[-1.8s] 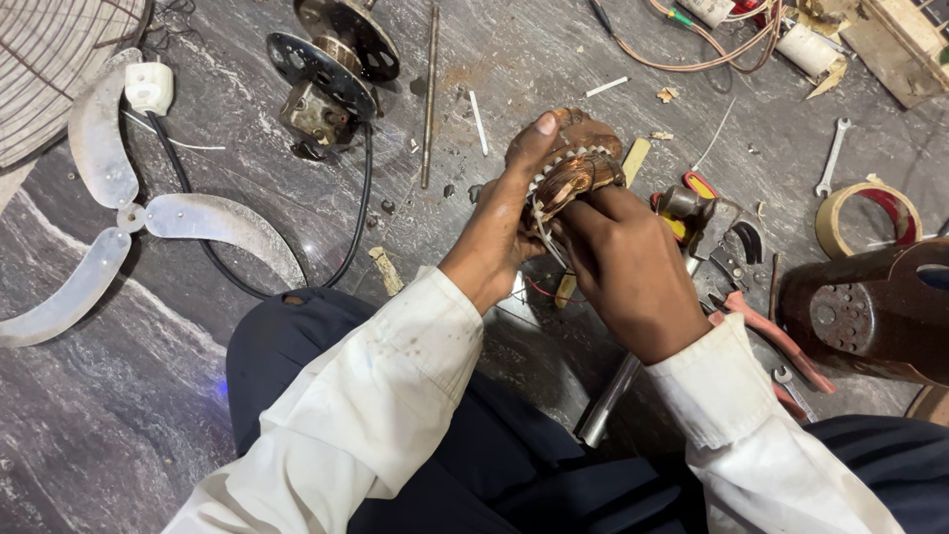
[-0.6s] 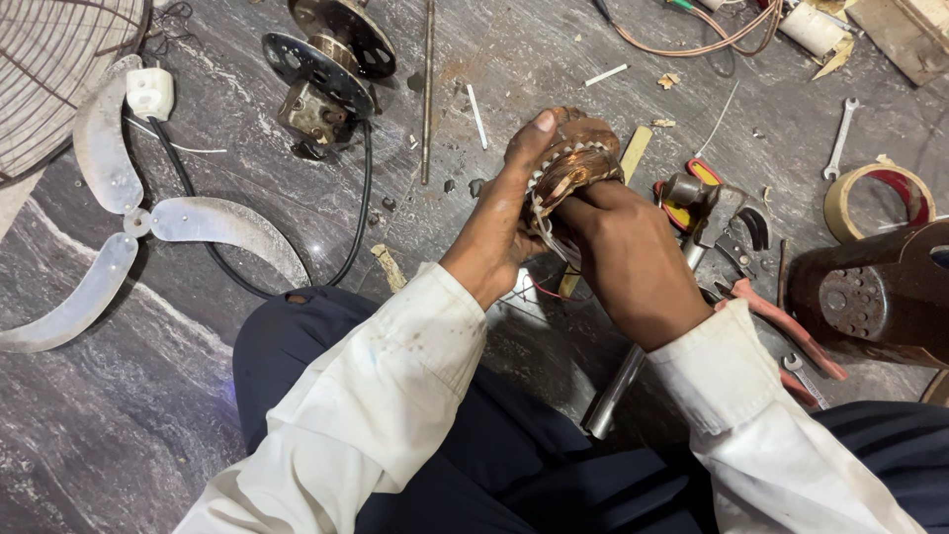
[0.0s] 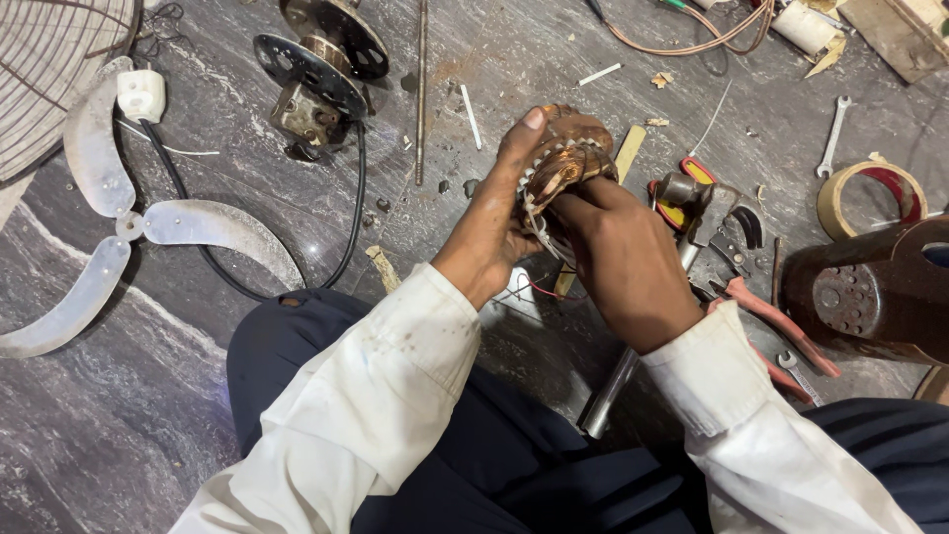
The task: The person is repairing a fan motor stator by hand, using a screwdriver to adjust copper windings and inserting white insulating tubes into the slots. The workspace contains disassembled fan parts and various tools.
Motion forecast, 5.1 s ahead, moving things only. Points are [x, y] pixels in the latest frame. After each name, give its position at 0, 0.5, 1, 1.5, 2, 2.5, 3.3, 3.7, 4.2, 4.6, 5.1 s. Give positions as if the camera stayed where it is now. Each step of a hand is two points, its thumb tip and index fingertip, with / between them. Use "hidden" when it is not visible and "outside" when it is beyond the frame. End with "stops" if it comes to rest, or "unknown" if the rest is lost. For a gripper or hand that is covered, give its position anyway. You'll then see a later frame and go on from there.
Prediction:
left hand: [532, 116]/[566, 139] [531, 116]/[561, 133] [537, 111]/[570, 134] [538, 121]/[576, 137] [537, 120]/[569, 138] [539, 130]/[569, 142] [550, 134]/[570, 147] [537, 129]/[583, 155] [519, 123]/[559, 137] [514, 113]/[569, 146] [513, 108]/[560, 143]
right hand: [574, 234]/[551, 198] [558, 238]/[553, 211] [565, 226]/[559, 204] [562, 223]/[565, 206] [562, 230]/[561, 210] [563, 243]/[553, 218] [574, 235]/[571, 213] [568, 232]/[566, 208] [571, 248]/[548, 203] [554, 255]/[544, 206] [564, 252]/[548, 202]

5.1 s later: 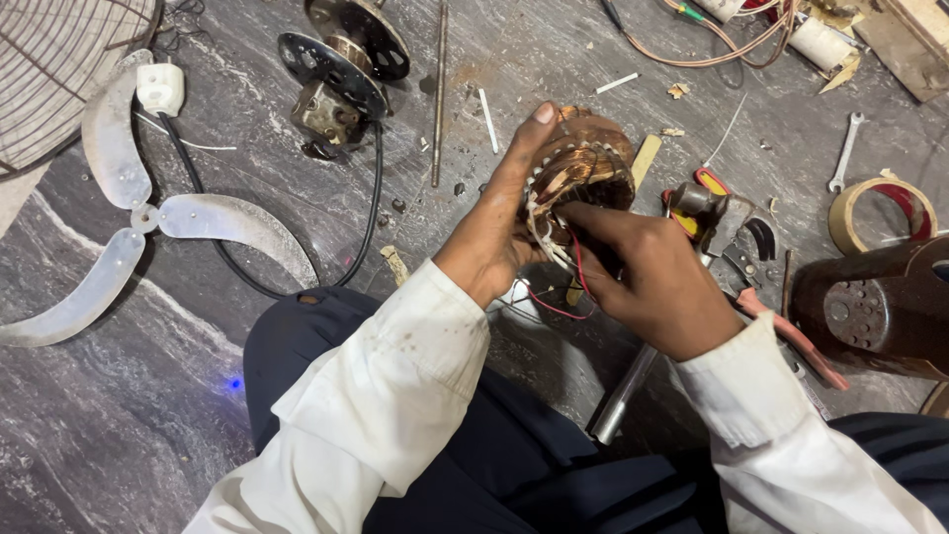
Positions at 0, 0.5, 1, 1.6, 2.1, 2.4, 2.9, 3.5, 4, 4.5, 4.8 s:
copper-wound motor stator: [580, 175] [584, 172] [565, 189] [565, 210] [587, 228] [597, 227] stops
small white insulation piece: hidden hidden [615, 195] [634, 164] [596, 195] [604, 188] stops
left hand: [537, 113]/[577, 148] [549, 122]/[588, 151] [539, 134]/[554, 154] [579, 168]/[503, 204] [593, 200]/[575, 173] [600, 169]/[600, 159] [605, 175]/[608, 173] [604, 178]/[601, 175] [597, 170]/[600, 170] [599, 171]/[591, 172] [599, 163]/[596, 168]
right hand: [580, 256]/[565, 207] [566, 221]/[571, 214] [631, 204]/[627, 202] [655, 173]/[639, 179] [614, 195]/[602, 206] [625, 193]/[610, 204] [614, 198]/[624, 187] [606, 203]/[612, 189] [610, 186]/[615, 169] [612, 180]/[619, 168] [618, 179]/[616, 175]

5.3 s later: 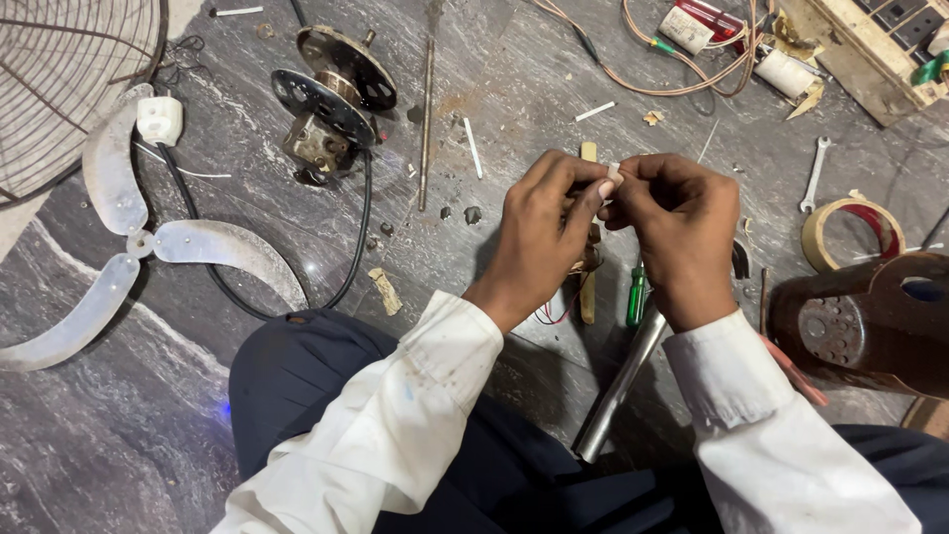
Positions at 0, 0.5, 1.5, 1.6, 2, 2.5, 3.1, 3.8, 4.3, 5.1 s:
small white insulation piece: [612, 175] [626, 168] [614, 172] [611, 177] [595, 186] [603, 193] [596, 192] [573, 205] [589, 186] [575, 199]
left hand: [609, 186]/[605, 180] [615, 183]/[616, 173] [606, 169]/[602, 193] [602, 170]/[601, 193] [589, 172]/[592, 197] [594, 175]/[589, 208] [585, 172]/[595, 197] [560, 159]/[546, 210] [581, 177]/[582, 191] [572, 179]/[568, 211]
right hand: [620, 176]/[617, 173] [631, 173]/[630, 174] [629, 175]/[620, 171] [621, 179]/[615, 176] [598, 195]/[594, 188] [616, 196]/[591, 190] [614, 193]/[587, 189] [585, 204]/[579, 201] [605, 185]/[595, 183] [575, 206]/[570, 198]

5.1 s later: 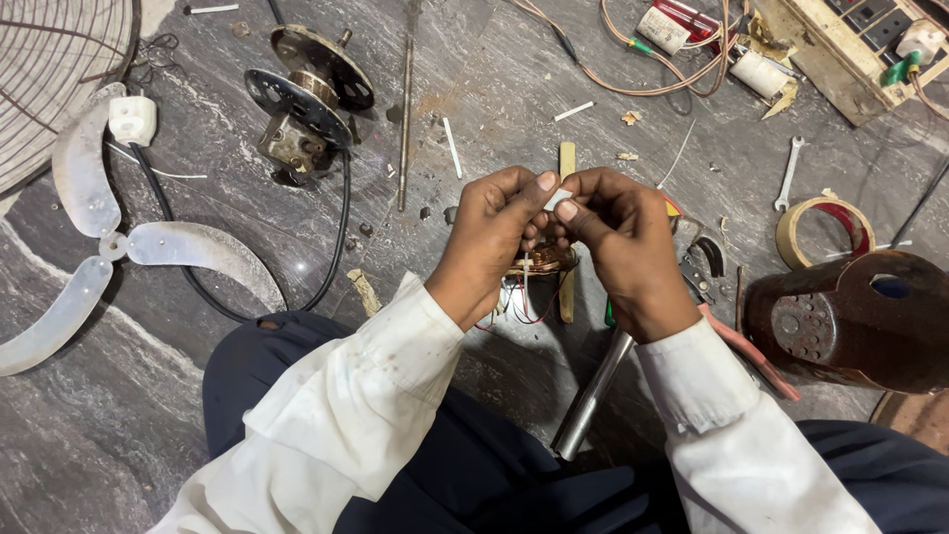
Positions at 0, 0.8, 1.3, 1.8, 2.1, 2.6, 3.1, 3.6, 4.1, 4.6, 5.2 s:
small white insulation piece: [556, 199] [566, 197] [560, 186] [573, 200] [569, 205] [556, 190] [570, 177] [564, 196] [563, 180] [555, 185] [557, 200]
left hand: [552, 179]/[549, 211] [547, 171]/[559, 203] [551, 182]/[553, 182] [565, 193]/[561, 189] [560, 201]/[560, 189] [542, 189]/[541, 179] [546, 186]/[543, 177] [556, 198]/[545, 193] [558, 180]/[558, 182] [548, 184]/[552, 182] [546, 195]/[548, 191]
right hand: [556, 206]/[552, 198] [583, 197]/[583, 193] [578, 199]/[569, 190] [579, 199]/[583, 205] [573, 205]/[574, 208] [572, 207]/[566, 195] [571, 195]/[594, 166] [577, 192]/[585, 200] [568, 193]/[572, 171] [555, 212]/[562, 180] [552, 221]/[563, 189]

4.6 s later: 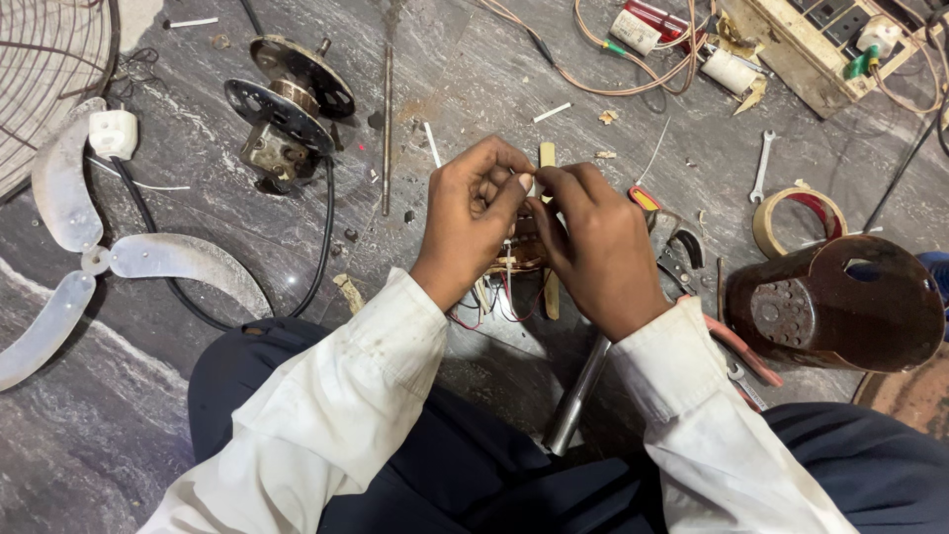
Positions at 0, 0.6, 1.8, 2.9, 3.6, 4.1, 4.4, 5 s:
copper-wound motor stator: [522, 246] [522, 246] [522, 246] [499, 231] [522, 224] stops
small white insulation piece: [532, 181] [535, 196] [564, 187] hidden [541, 251] [530, 245] [523, 252] hidden
left hand: [526, 180]/[530, 178] [524, 191]/[526, 187] [549, 268]/[529, 166] [531, 237]/[511, 177] [511, 205]/[506, 166] [531, 228]/[511, 186] [534, 224]/[513, 185] [539, 228]/[498, 174]
right hand: [533, 207]/[539, 176] [531, 216]/[541, 184] [565, 201]/[576, 184] [555, 277]/[559, 264] [556, 259]/[560, 250] [542, 256]/[546, 245] [529, 253]/[529, 239] [534, 255]/[533, 239]

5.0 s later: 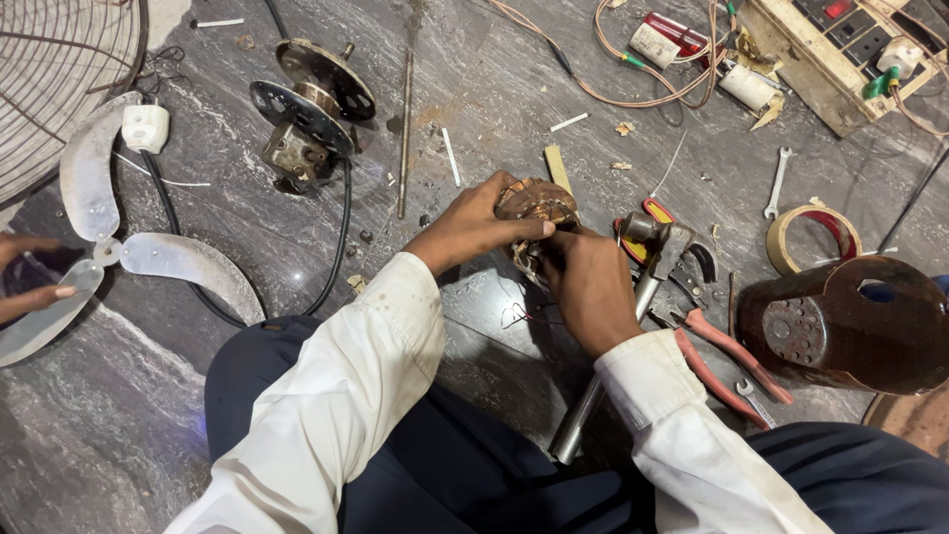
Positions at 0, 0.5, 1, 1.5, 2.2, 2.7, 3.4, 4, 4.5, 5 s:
left hand: [551, 230]/[511, 176] [548, 230]/[521, 191] [547, 230]/[525, 194] [549, 228]/[526, 189] [547, 226]/[523, 196] [551, 224]/[523, 195] [548, 223]/[536, 197] stops

